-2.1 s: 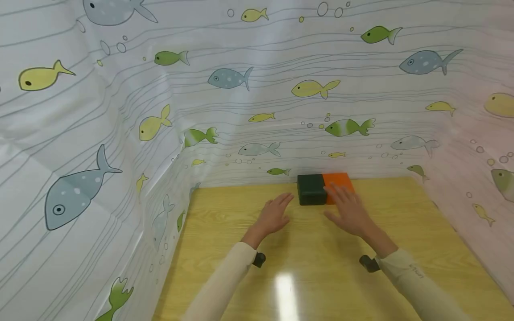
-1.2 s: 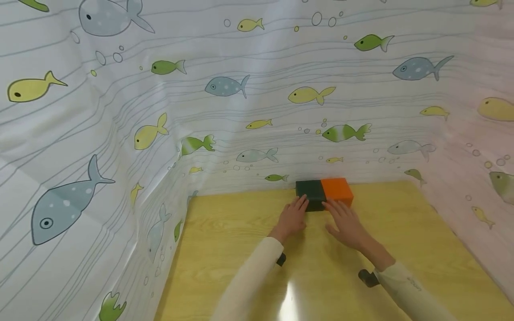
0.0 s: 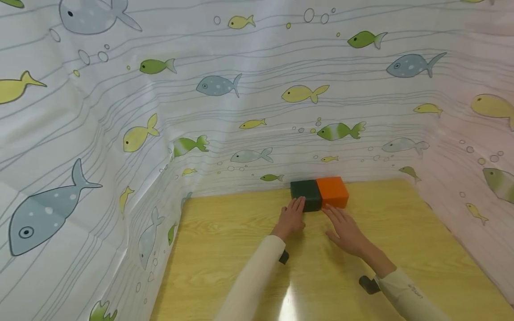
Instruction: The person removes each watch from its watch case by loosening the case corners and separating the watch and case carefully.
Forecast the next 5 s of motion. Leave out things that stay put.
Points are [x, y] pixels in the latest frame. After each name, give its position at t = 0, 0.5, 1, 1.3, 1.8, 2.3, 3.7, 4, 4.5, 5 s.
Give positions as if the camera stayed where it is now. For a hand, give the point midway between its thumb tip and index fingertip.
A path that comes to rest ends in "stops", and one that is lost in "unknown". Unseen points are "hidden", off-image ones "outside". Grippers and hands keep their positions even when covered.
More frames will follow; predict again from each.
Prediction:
dark green watch case: [306, 194] [302, 201] [300, 208] [297, 214] [295, 221] [296, 235] [295, 244] stops
left hand: [300, 211] [299, 219] [295, 224] [292, 230] [292, 236] [294, 245] [282, 249] stops
right hand: [321, 222] [314, 225] [311, 229] [309, 230] [303, 232] [300, 238] [298, 246] stops

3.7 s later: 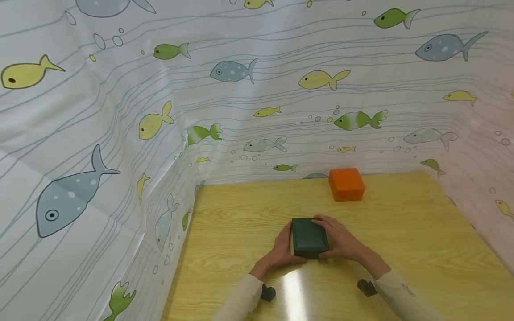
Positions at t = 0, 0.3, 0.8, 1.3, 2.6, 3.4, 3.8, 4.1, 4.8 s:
right hand: [312, 239] [312, 240] [313, 240] [313, 240] [312, 222] [319, 208] [318, 211] [313, 219] [308, 232]

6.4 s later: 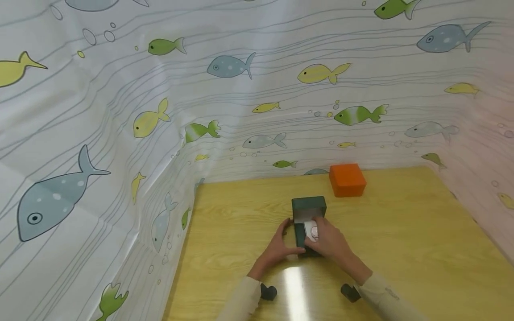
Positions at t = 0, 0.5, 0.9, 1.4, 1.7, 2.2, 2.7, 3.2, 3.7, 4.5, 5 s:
pale pink wristwatch: [315, 232] [315, 231] [312, 232] [312, 233] [315, 232] [323, 230] [338, 226] [336, 233] [338, 240] [336, 242] [333, 243]
left hand: [293, 233] [284, 228] [294, 224] [300, 227] [301, 226] [302, 225] [305, 231] [313, 234] [311, 236] stops
right hand: [306, 230] [305, 229] [301, 230] [301, 231] [306, 229] [313, 227] [329, 222] [330, 231] [330, 240] [330, 244] [328, 246]

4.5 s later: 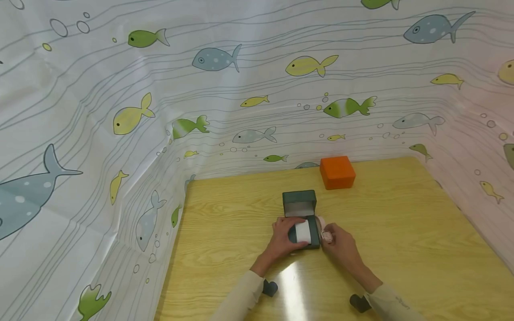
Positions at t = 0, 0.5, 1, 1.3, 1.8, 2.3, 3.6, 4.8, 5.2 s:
dark green watch case: [301, 219] [301, 220] [296, 218] [292, 214] [284, 206] [278, 198] [267, 183] stops
pale pink wristwatch: [326, 235] [323, 237] [318, 236] [314, 232] [306, 220] [298, 212] [287, 195] stops
white watch cushion: [303, 232] [302, 233] [296, 233] [293, 228] [286, 219] [279, 208] [269, 193] stops
left hand: [303, 233] [301, 234] [298, 235] [294, 230] [288, 226] [282, 220] [271, 204] stops
right hand: [320, 237] [319, 240] [311, 240] [306, 235] [300, 226] [295, 218] [285, 206] [308, 189] [332, 185]

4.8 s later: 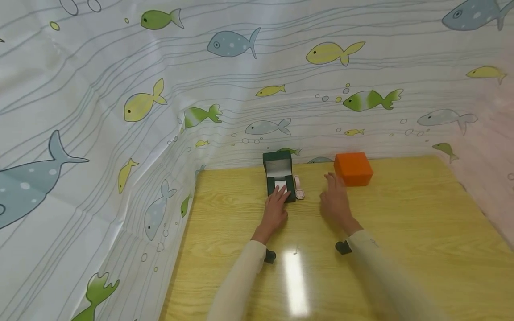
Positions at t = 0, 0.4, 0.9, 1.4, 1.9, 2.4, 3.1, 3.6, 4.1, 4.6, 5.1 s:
orange watch case: [353, 169] [354, 168] [353, 169] [354, 169] [354, 169] [353, 170] [346, 181] [341, 187] [331, 200] [326, 208] [320, 217]
left hand: [282, 201] [281, 201] [282, 202] [281, 202] [282, 202] [283, 203] [286, 203] [295, 207] [305, 217] [305, 218] [303, 224]
right hand: [322, 186] [348, 183] [347, 182] [344, 179] [346, 176] [346, 178] [340, 188] [334, 193] [325, 206] [317, 217] [311, 224]

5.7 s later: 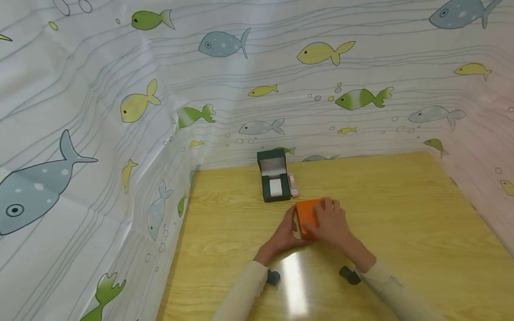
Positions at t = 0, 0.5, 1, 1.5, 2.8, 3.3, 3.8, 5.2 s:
right hand: [307, 219] [314, 223] [314, 223] [314, 224] [314, 225] [314, 220] [314, 215] [315, 195]

